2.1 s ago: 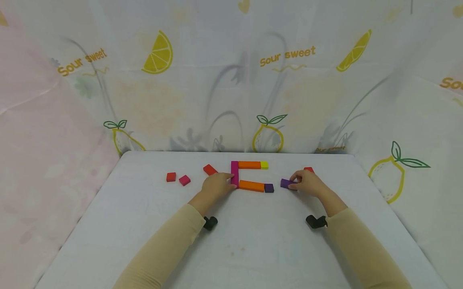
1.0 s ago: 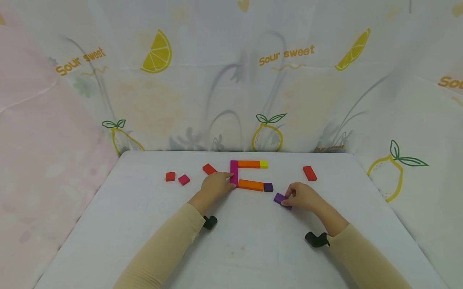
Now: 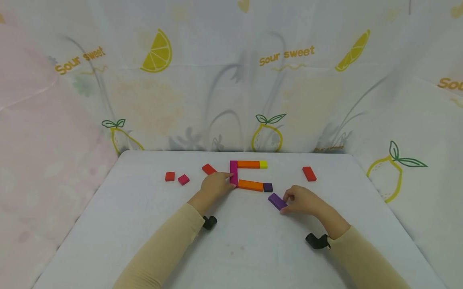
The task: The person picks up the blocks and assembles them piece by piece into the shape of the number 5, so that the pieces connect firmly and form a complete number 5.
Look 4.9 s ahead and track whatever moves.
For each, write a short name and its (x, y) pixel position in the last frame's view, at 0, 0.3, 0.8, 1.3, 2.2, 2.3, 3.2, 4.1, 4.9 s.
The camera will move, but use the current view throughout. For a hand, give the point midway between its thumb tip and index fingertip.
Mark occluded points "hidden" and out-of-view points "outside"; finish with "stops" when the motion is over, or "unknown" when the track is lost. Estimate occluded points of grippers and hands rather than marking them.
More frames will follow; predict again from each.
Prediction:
right hand: (279, 209) (276, 208) (271, 205) (270, 204) (270, 203) (270, 203) (270, 202) (270, 203) (273, 196)

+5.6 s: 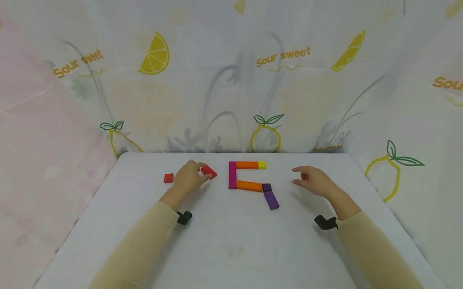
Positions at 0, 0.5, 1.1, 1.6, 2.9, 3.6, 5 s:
red rectangular block: (208, 171) (209, 171) (209, 171) (209, 171) (211, 188) (222, 205) (240, 219)
red rectangular block: (305, 176) (307, 171) (307, 172) (307, 173) (300, 188) (292, 201) (278, 219)
left hand: (204, 172) (203, 170) (205, 172) (204, 173) (207, 189) (218, 208) (235, 222)
right hand: (290, 177) (297, 171) (302, 174) (303, 174) (296, 190) (286, 203) (271, 223)

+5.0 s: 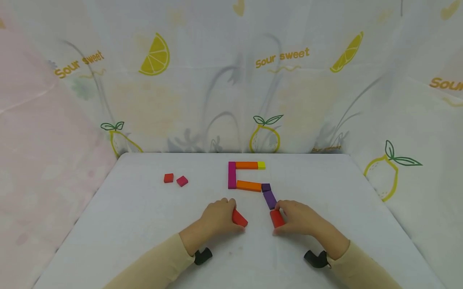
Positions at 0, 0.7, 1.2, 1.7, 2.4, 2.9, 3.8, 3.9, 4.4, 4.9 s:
red rectangular block: (239, 218) (240, 219) (241, 223) (248, 227) stops
left hand: (235, 221) (237, 221) (234, 221) (239, 226) stops

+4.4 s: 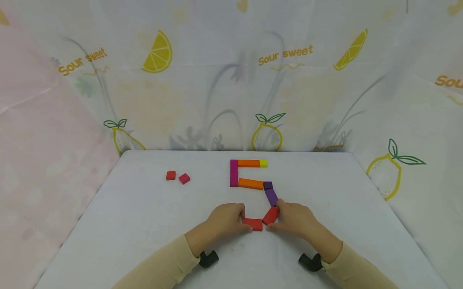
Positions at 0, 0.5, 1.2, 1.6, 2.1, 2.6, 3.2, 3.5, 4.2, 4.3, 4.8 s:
left hand: (243, 227) (243, 226) (243, 227) (242, 227) (236, 221) (220, 208) (195, 185) (185, 178) (180, 177) stops
right hand: (270, 223) (270, 223) (270, 223) (270, 221) (265, 213) (254, 220) (249, 225) stops

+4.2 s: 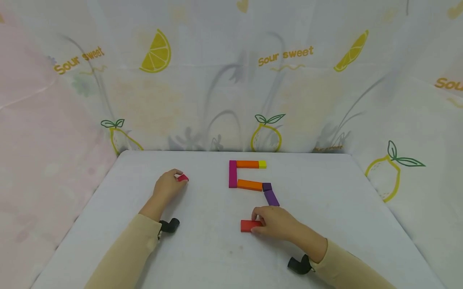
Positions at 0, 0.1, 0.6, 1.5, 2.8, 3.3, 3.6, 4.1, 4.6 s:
pink square block: (183, 178) (183, 178) (183, 179) (192, 185) (221, 210) (226, 214) (228, 216) stops
left hand: (179, 178) (178, 178) (178, 181) (187, 187) (217, 214) (222, 219) (225, 221) stops

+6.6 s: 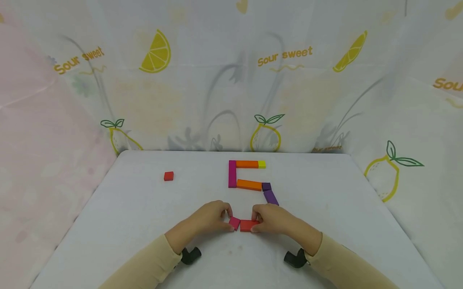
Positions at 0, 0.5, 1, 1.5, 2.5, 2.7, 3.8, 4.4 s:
left hand: (228, 225) (229, 225) (222, 215) (199, 196) (167, 173) (166, 173) (165, 179) (168, 182)

